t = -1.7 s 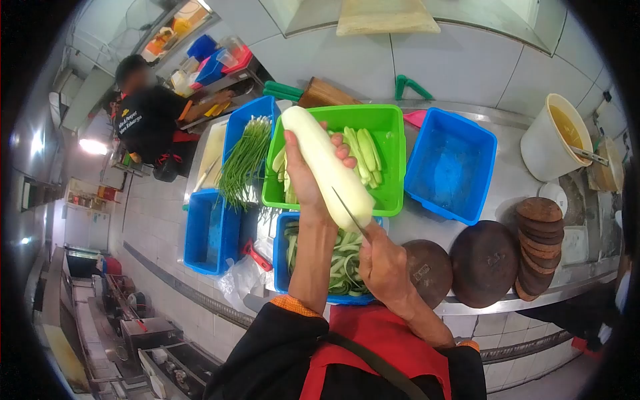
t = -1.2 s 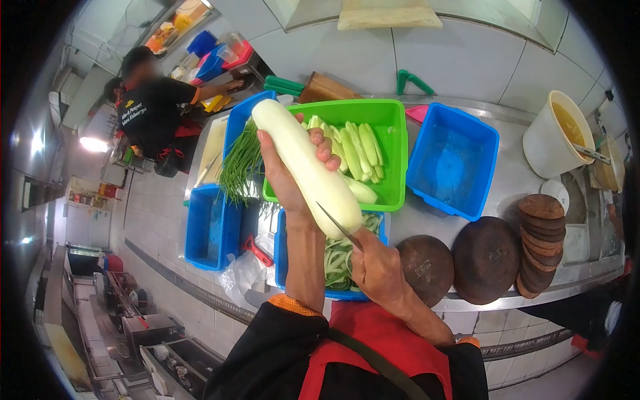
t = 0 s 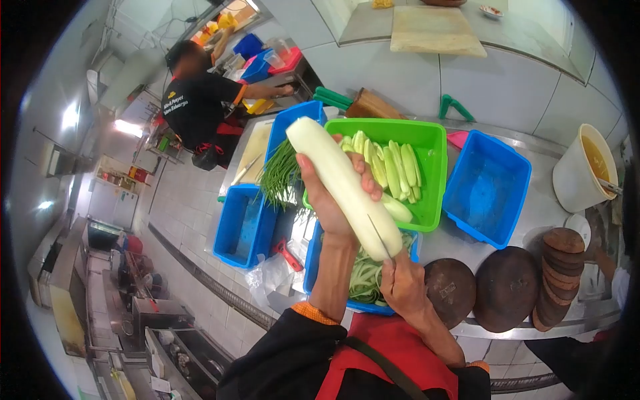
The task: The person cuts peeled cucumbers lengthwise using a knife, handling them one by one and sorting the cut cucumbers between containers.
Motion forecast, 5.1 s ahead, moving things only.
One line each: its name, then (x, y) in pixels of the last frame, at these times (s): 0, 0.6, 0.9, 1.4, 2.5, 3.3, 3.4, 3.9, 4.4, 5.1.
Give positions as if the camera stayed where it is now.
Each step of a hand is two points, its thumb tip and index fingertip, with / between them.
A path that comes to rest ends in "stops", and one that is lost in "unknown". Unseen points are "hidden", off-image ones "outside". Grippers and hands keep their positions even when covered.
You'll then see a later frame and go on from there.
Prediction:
kitchen knife with blue handle: (384, 248) (379, 235) (389, 232) (382, 203) (414, 174) (436, 173) (439, 173) (451, 172) (406, 227) (394, 217)
large peeled cucumber: (344, 188) (369, 213) (375, 207) (397, 228) (428, 206) (430, 230) (425, 230) (395, 197) (380, 178) (391, 207)
large peeled cucumber half: hidden hidden hidden hidden hidden hidden hidden (412, 191) (425, 185) (425, 185)
left hand: (293, 161)/(341, 136) (324, 179)/(372, 162) (333, 164)/(376, 152) (356, 168)/(383, 162) (446, 234)/(426, 187) (445, 258)/(426, 208) (441, 256)/(423, 208) (415, 192)/(404, 185) (359, 161)/(391, 153) (338, 147)/(365, 132)
right hand: (384, 265)/(386, 245) (375, 268)/(381, 244) (381, 267)/(387, 239) (390, 257)/(391, 248) (416, 199)/(428, 176) (423, 174)/(431, 158) (422, 176)/(429, 159) (451, 184)/(452, 181) (409, 248)/(415, 233) (399, 260)/(402, 236)

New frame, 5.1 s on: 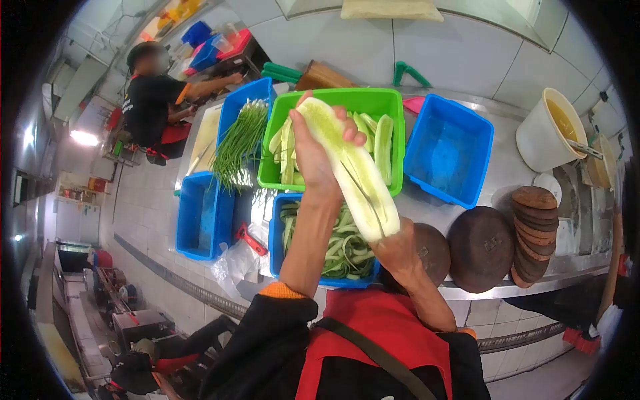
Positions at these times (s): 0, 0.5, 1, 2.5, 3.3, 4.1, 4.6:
kitchen knife with blue handle: (354, 182) (352, 178) (350, 175) hidden (400, 168) (416, 180) (413, 173)
large peeled cucumber: (349, 169) (351, 188) (358, 176) (377, 194) (386, 159) (387, 152) (387, 152)
large peeled cucumber half: (383, 149) (383, 149) (383, 149) (383, 149) (383, 149) (409, 129) (364, 123)
left hand: (286, 111)/(314, 93) (304, 132)/(333, 114) (298, 127)/(328, 106) (386, 210)/(380, 189) (387, 141)/(373, 125) (390, 145)/(386, 123) (319, 109)/(343, 101)
right hand: (365, 227)/(365, 201) (350, 225)/(358, 194) (359, 217)/(363, 192) (374, 157)/(378, 144) (400, 192)/(401, 180) (413, 193)/(417, 179) (410, 197)/(407, 185)

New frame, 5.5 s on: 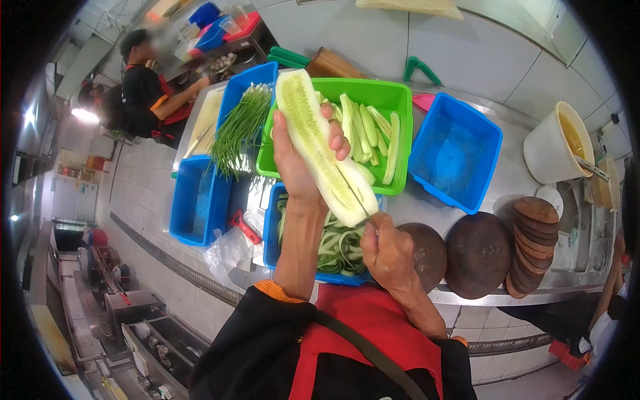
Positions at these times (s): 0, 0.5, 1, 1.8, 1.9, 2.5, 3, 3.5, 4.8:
kitchen knife with blue handle: (363, 208) (355, 216) (348, 215) (341, 183) (336, 168) (329, 136) (364, 138) (401, 133) (459, 201)
large peeled cucumber half: (323, 148) (309, 154) (309, 158) (347, 180) (363, 196) (372, 186) (380, 179) (402, 192) (397, 146)
peeled cucumber: (363, 175) (363, 175) (363, 175) (363, 175) (363, 175) (363, 175) (363, 175) (363, 175) (355, 127)
left hand: (279, 111)/(313, 93) (247, 124)/(296, 99) (238, 132)/(300, 112) (293, 103)/(324, 93) (313, 115)/(345, 107) (309, 134)/(335, 120) (398, 178)/(377, 155) (419, 189)/(404, 171) (346, 130)/(346, 104)
right hand: (366, 227)/(370, 212) (354, 230)/(363, 204) (347, 230)/(357, 200) (344, 226)/(355, 188) (346, 224)/(354, 187) (350, 182)/(357, 145) (380, 148)/(383, 124) (417, 134)/(422, 123) (452, 212)/(445, 207)

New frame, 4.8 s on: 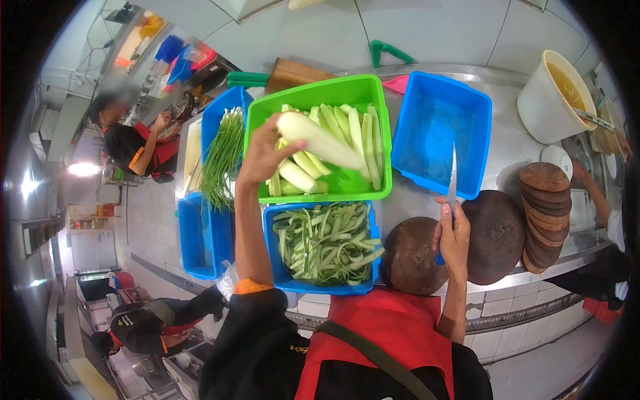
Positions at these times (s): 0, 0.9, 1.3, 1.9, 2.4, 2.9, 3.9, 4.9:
kitchen knife with blue handle: (452, 192) (350, 199) (341, 212) (331, 192) (334, 169) (326, 156) (313, 145) (389, 161)
peeled cucumber: (320, 141) (315, 164) (301, 180) (321, 209) (350, 217) (355, 215) (334, 217) (328, 168)
left hand: (310, 148)/(305, 118) (269, 135)/(305, 130) (248, 143)/(291, 132) (271, 160)/(311, 142) (294, 144)/(320, 132) (306, 155)/(330, 141) (364, 213)/(338, 179) (311, 145)/(330, 143)
right hand: (446, 206)/(438, 200) (357, 226)/(358, 208) (345, 234)/(347, 219) (341, 236)/(339, 216) (349, 234)/(347, 222) (364, 210)/(356, 193) (357, 162)/(351, 145) (393, 185)/(394, 174)

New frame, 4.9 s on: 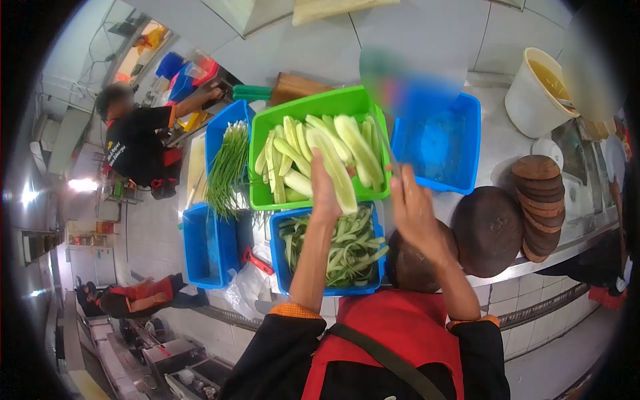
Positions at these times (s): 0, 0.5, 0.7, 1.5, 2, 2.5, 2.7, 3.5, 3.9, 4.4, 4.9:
kitchen knife with blue handle: (390, 158) (352, 208) (354, 220) (346, 189) (336, 153) (363, 127) (376, 134) (419, 158) (415, 158) (377, 196) (369, 192)
peeled cucumber: (333, 170) (313, 160) (321, 182) (350, 216) (365, 198) (373, 184) (377, 187) (361, 163) (362, 173) hidden hidden
peeled cucumber half: (359, 150) (359, 150) (359, 150) (359, 150) (359, 150) (359, 150) (359, 150) (359, 150) (371, 142) (342, 139) (359, 211)
left hand: (316, 151)/(333, 149) (282, 145)/(317, 130) (291, 163)/(333, 146) (292, 154)/(316, 130) (326, 165)/(341, 150) (388, 189)/(364, 168) (391, 197)/(371, 175) (373, 120)/(358, 113) (367, 125)/(358, 127) (287, 105)/(334, 103) (301, 132)/(348, 117)
right hand: (395, 179)/(395, 169) (361, 228)/(361, 205) (361, 235)/(359, 204) (355, 233)/(357, 198) (357, 194)/(361, 171) (368, 155)/(371, 135) (375, 143)/(378, 128) (418, 174)/(417, 161) (412, 176)/(410, 167) (383, 216)/(383, 195) (371, 227)/(375, 205)

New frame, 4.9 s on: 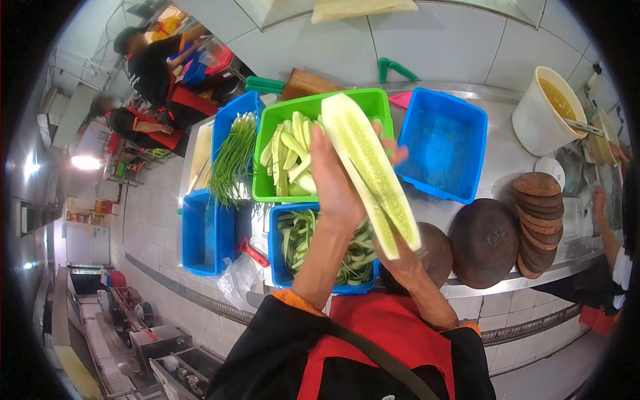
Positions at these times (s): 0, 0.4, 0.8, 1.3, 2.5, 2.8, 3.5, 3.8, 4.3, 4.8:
kitchen knife with blue handle: (372, 191) (369, 162) (355, 142) (368, 127) (470, 181) (427, 176) (342, 205) (343, 207) (334, 218) (333, 224)
peeled cucumber half: (371, 175) (392, 197) (378, 192) (380, 188) (374, 148) stops
peeled cucumber: (306, 182) (306, 182) (306, 182) (306, 182) (293, 148) (280, 140) (311, 171) (304, 174) (289, 181) (286, 194)
left hand: (312, 125)/(358, 115) (337, 120)/(372, 114) (354, 154)/(374, 149) (400, 198)/(386, 176) (298, 141)/(287, 127) (237, 131)/(253, 120) (268, 143)/(288, 132) (256, 144)/(280, 127) (240, 145)/(266, 124) (229, 165)/(253, 139)
right hand: (370, 225)/(377, 204) (373, 215)/(379, 186) (374, 184)/(383, 149) (388, 150)/(389, 127) (461, 193)/(461, 185) (421, 197)/(418, 190) (351, 230)/(349, 211) (351, 230)/(350, 211) (340, 239)/(339, 225) (337, 241)/(338, 231)

